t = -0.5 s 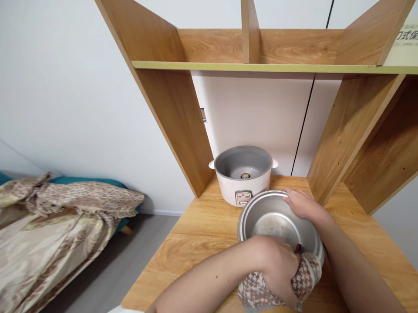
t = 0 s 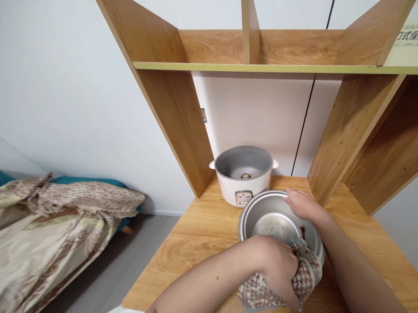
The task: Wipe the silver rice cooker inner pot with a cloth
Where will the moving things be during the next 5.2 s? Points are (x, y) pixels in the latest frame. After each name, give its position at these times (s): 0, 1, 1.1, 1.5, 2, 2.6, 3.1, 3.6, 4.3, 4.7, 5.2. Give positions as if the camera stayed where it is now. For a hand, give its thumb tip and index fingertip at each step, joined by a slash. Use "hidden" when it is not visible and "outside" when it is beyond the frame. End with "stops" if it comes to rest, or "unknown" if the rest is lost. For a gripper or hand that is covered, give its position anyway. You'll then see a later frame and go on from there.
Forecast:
silver rice cooker inner pot: (281, 233) (281, 232) (282, 232) (284, 235) (290, 238) (285, 233) stops
brown and white patterned cloth: (296, 277) (296, 277) (295, 277) (296, 280) (301, 287) (295, 281) (297, 278) (296, 284) (297, 283) (297, 283) (299, 278)
left hand: outside/(283, 280) outside/(282, 279) outside/(281, 278) outside/(281, 290) outside/(274, 304) outside/(279, 283) outside/(281, 281) outside/(283, 282) outside/(285, 278) outside/(283, 278) outside/(284, 284)
right hand: (283, 199)/(286, 198) (283, 200)/(287, 198) (284, 202)/(289, 199) (294, 201)/(295, 203) (288, 199)/(290, 204) (288, 203)/(291, 202) (287, 201)/(291, 202) (287, 200)/(291, 202) (289, 198)/(292, 203) (289, 198)/(292, 202) (286, 201)/(291, 202)

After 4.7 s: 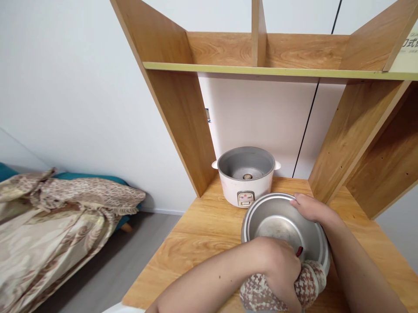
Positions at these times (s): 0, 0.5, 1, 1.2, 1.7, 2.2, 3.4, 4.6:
left hand: outside/(284, 280) outside/(285, 287) outside/(290, 280) outside/(287, 286) outside/(287, 285) outside/(280, 299) outside/(284, 288) outside/(291, 281)

